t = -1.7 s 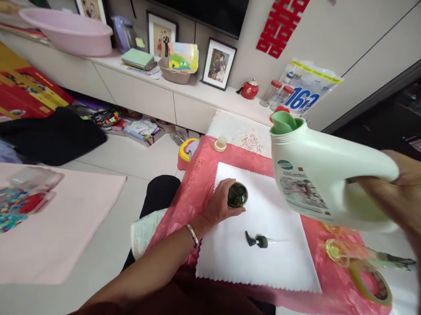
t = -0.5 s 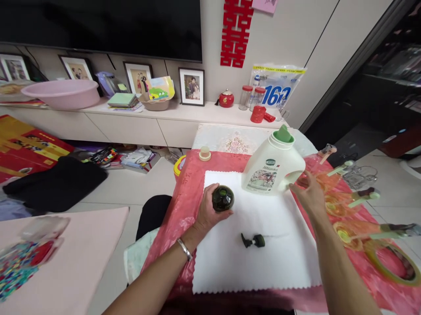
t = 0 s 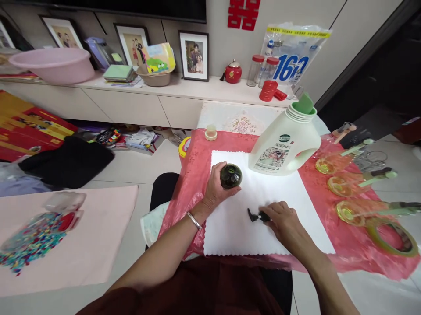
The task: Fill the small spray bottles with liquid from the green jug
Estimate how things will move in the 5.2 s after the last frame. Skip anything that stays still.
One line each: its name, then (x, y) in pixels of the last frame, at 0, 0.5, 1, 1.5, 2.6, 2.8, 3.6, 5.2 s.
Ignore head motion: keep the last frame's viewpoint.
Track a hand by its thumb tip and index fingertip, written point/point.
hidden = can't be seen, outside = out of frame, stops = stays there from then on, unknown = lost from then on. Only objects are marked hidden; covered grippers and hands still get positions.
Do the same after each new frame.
black pump head with tube: (261, 216) (275, 170) (247, 152) (231, 165) (232, 166) (232, 165) (232, 165) (245, 165)
right hand: (270, 218)/(258, 209) (270, 176)/(273, 165) (241, 161)/(245, 147) (230, 171)/(227, 164) (226, 175)/(240, 149) (231, 173)/(242, 149) (229, 174)/(245, 146) (234, 170)/(235, 165)

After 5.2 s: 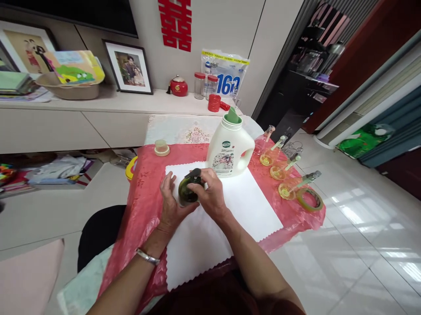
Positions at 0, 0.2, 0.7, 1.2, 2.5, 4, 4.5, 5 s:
dark green round bottle: (188, 190) (219, 185) (266, 183) stops
black pump head with tube: (196, 176) (232, 170) (282, 170) stops
left hand: (200, 200)/(171, 174) (202, 203)/(178, 175) (197, 195)/(188, 179) (193, 194)/(191, 183) (192, 193)/(193, 184) (185, 214)/(188, 190) (193, 212)/(193, 189) (196, 206)/(195, 182)
right hand: (189, 184)/(189, 177) (226, 175)/(226, 170) (279, 172)/(280, 173) (274, 178)/(284, 170) (211, 214)/(208, 203) (231, 210)/(246, 187) (234, 207)/(248, 184) (238, 202)/(248, 177)

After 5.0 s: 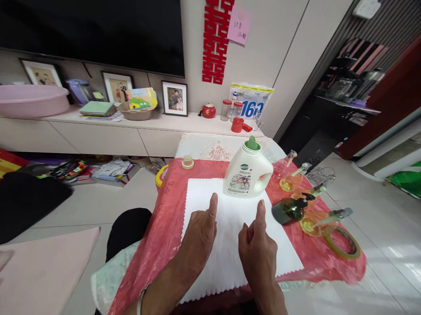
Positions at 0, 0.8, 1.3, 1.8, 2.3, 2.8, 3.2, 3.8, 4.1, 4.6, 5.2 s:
dark green round bottle: (287, 211) (287, 211) (289, 209) (268, 216) (234, 245) (228, 236) (265, 212) (281, 145) (279, 143) (275, 139) (275, 138)
black pump head with tube: (304, 200) (304, 200) (303, 198) (286, 198) (240, 215) (223, 192) (190, 177) (200, 195) stops
left hand: (213, 220)/(215, 199) (219, 223)/(225, 200) (222, 226)/(230, 204) (233, 220)/(237, 207) (238, 227)/(248, 223) (242, 210)/(238, 198) (192, 175)/(195, 175) (205, 198)/(204, 195) stops
right hand: (251, 224)/(263, 201) (287, 220)/(313, 220) (280, 208)/(298, 208) (264, 226)/(277, 203) (241, 273)/(230, 215) (222, 256)/(231, 211) (259, 220)/(275, 194) (274, 157)/(285, 130) (277, 154)/(280, 127) (278, 150)/(274, 125) (281, 148)/(274, 125)

